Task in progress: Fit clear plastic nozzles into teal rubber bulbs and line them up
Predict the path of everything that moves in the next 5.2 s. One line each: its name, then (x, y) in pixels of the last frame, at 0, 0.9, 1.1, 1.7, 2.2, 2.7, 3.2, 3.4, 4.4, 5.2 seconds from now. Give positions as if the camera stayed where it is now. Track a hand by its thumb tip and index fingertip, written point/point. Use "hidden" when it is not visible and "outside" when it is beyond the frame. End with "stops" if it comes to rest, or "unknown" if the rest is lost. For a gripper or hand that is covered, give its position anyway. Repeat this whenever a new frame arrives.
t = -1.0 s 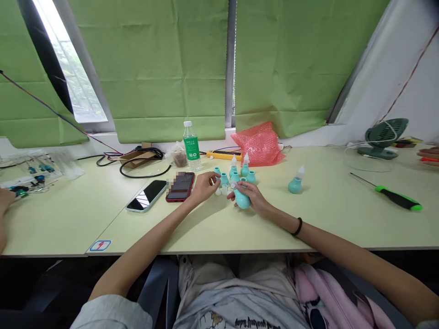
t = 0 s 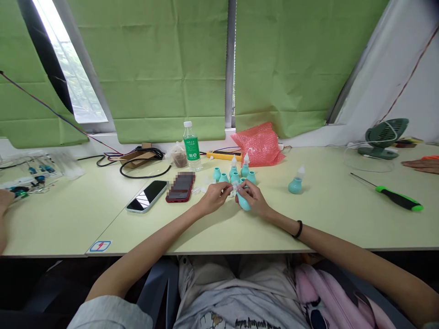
teal rubber bulb: (244, 201) (242, 197) (244, 194) (238, 203) (236, 209) (265, 167) (261, 177) stops
teal rubber bulb: (296, 186) (296, 186) (296, 186) (296, 186) (296, 186) (296, 186) (296, 186) (296, 186) (292, 189) (227, 194)
clear plastic nozzle: (235, 187) (235, 182) (238, 183) (227, 194) (221, 196) (224, 186) hidden hidden hidden hidden
clear plastic nozzle: (301, 173) (301, 173) (301, 173) (301, 173) (301, 173) (301, 173) (301, 173) (301, 173) hidden (238, 189)
left hand: (234, 189)/(233, 193) (232, 186)/(232, 189) (226, 181)/(227, 184) (225, 182)/(225, 188) (232, 183)/(220, 198) (225, 190)/(226, 184) (223, 192)/(228, 190) (225, 193)/(228, 191) (228, 194)/(230, 191) (236, 196)/(236, 187)
right hand: (238, 190)/(240, 193) (239, 185)/(239, 188) (244, 181)/(243, 184) (231, 197)/(230, 201) (228, 214)/(228, 206) (260, 166)/(263, 162) (262, 171)/(262, 163) (265, 176)/(258, 170) (285, 177)/(285, 166) (244, 180)/(242, 187)

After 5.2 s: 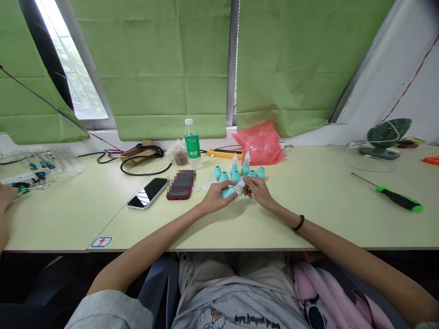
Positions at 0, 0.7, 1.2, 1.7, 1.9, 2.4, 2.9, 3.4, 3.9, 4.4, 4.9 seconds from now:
teal rubber bulb: (228, 192) (220, 182) (227, 187) (240, 195) (241, 197) (241, 199) (241, 199) (242, 200) (246, 185) (238, 198) (248, 187)
clear plastic nozzle: (239, 186) (229, 178) (233, 180) (236, 183) (236, 183) (235, 185) (236, 185) (236, 186) (241, 175) (229, 194) (222, 181)
left hand: (237, 194)/(237, 185) (228, 179)/(229, 178) (233, 183)/(233, 178) (233, 184)/(233, 182) (234, 187)/(234, 184) (233, 187)/(236, 186) (235, 188)/(236, 187) (233, 189)/(234, 190) (225, 190)/(226, 193) (231, 184)/(227, 196) (223, 174)/(219, 189)
right hand: (245, 178)/(242, 185) (241, 180)/(238, 179) (237, 190)/(235, 184) (236, 190)/(236, 184) (237, 191)/(238, 188) (236, 192)/(240, 192) (236, 192)/(241, 191) (236, 195)/(242, 194) (242, 180)/(244, 178) (230, 202)/(228, 197) (239, 189)/(240, 185)

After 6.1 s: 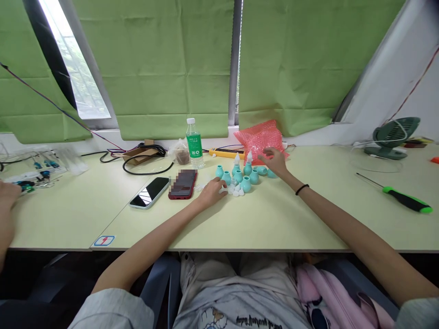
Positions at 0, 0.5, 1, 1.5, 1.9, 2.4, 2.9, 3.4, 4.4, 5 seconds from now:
teal rubber bulb: (248, 169) (248, 169) (247, 174) (246, 181) (241, 197) (242, 191) (243, 189) (244, 191) (248, 185) (239, 196)
clear plastic nozzle: (250, 158) (250, 158) (241, 168) (232, 180) (223, 190) (227, 189) (231, 186) (232, 186) (235, 183) (226, 196)
left hand: (226, 192)/(226, 188) (229, 188)/(228, 185) (229, 191)/(228, 189) (222, 172)/(226, 182) (224, 174)/(219, 194) (222, 177)/(221, 175) (233, 188)/(235, 186) (233, 187)/(233, 188) (221, 181)/(221, 182) (232, 180)/(227, 201)
right hand: (260, 158)/(263, 152) (253, 157)/(253, 158) unknown

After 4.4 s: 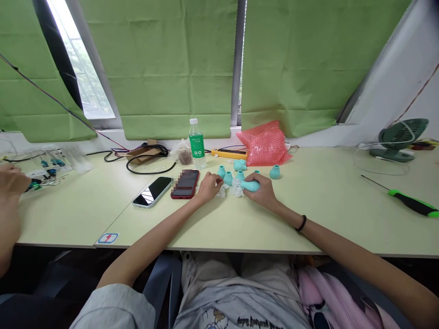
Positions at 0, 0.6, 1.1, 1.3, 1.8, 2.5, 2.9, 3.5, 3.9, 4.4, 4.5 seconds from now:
teal rubber bulb: (251, 186) (242, 196) (267, 172) (267, 176) stops
teal rubber bulb: (239, 165) (239, 165) (239, 165) (239, 165) (239, 165) (242, 170) (244, 164) (245, 162) (246, 160) (247, 198) (243, 193)
clear plastic nozzle: (237, 183) (229, 196) hidden hidden hidden hidden hidden hidden hidden hidden hidden
clear plastic nozzle: hidden hidden hidden hidden hidden hidden hidden hidden (234, 155) (234, 194) (231, 191)
left hand: (223, 181)/(224, 182) (235, 180)/(229, 201) (234, 192)/(232, 184) (233, 192)/(232, 184) (233, 188)/(232, 183) (234, 187)/(232, 184) (234, 188)/(232, 185) (234, 187)/(231, 185) (229, 176)/(229, 181) (237, 181)/(228, 200) (231, 175)/(226, 195)
right hand: (248, 189)/(248, 183) (237, 198)/(240, 196) (263, 169)/(267, 165) (267, 171)/(269, 169) (254, 160)/(254, 156) (235, 172)/(238, 166) (242, 172)/(243, 162) unknown

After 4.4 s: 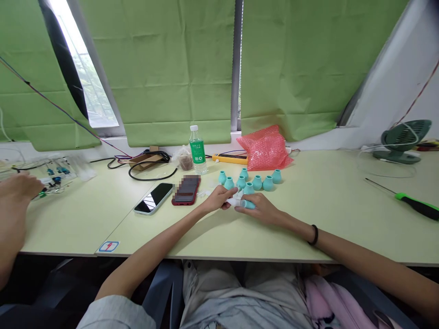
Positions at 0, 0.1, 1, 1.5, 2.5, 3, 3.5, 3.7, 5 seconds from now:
clear plastic nozzle: (235, 200) (231, 196) (237, 191) (239, 189) (239, 191) (239, 191) (239, 192) (238, 192) (240, 188)
left hand: (238, 187)/(229, 206) (231, 181)/(226, 201) (227, 184)/(225, 182) (235, 189)/(236, 193) (237, 194)/(237, 196) (239, 194)/(238, 192) (238, 193)/(239, 192) (236, 193)/(238, 190) (221, 189)/(223, 191)
right hand: (236, 208)/(239, 207) (234, 203)/(238, 204) (242, 189)/(241, 195) stops

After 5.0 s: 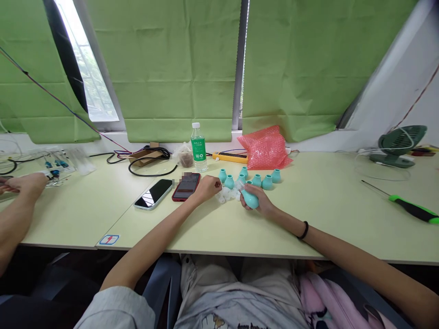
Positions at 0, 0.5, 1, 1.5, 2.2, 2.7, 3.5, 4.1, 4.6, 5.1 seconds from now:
teal rubber bulb: (250, 199) (243, 205) (247, 208) (279, 176) (279, 185) stops
clear plastic nozzle: (241, 186) (232, 186) (223, 186) hidden hidden hidden hidden hidden hidden hidden
left hand: (222, 187)/(223, 189) (242, 192)/(232, 203) (231, 177)/(224, 192) (242, 200)/(240, 195) (234, 207)/(234, 202) (224, 194)/(228, 192) (219, 193)/(222, 191) (220, 193)/(223, 192) (218, 194)/(219, 195) (230, 195)/(232, 196)
right hand: (245, 188)/(243, 192) (233, 208)/(236, 212) (239, 210)/(240, 209) (277, 180)/(278, 178) (277, 183)/(280, 176) (279, 181)/(281, 177) (232, 208)/(226, 203) (234, 210)/(228, 203) (234, 209)/(230, 204) (235, 205)/(232, 203)

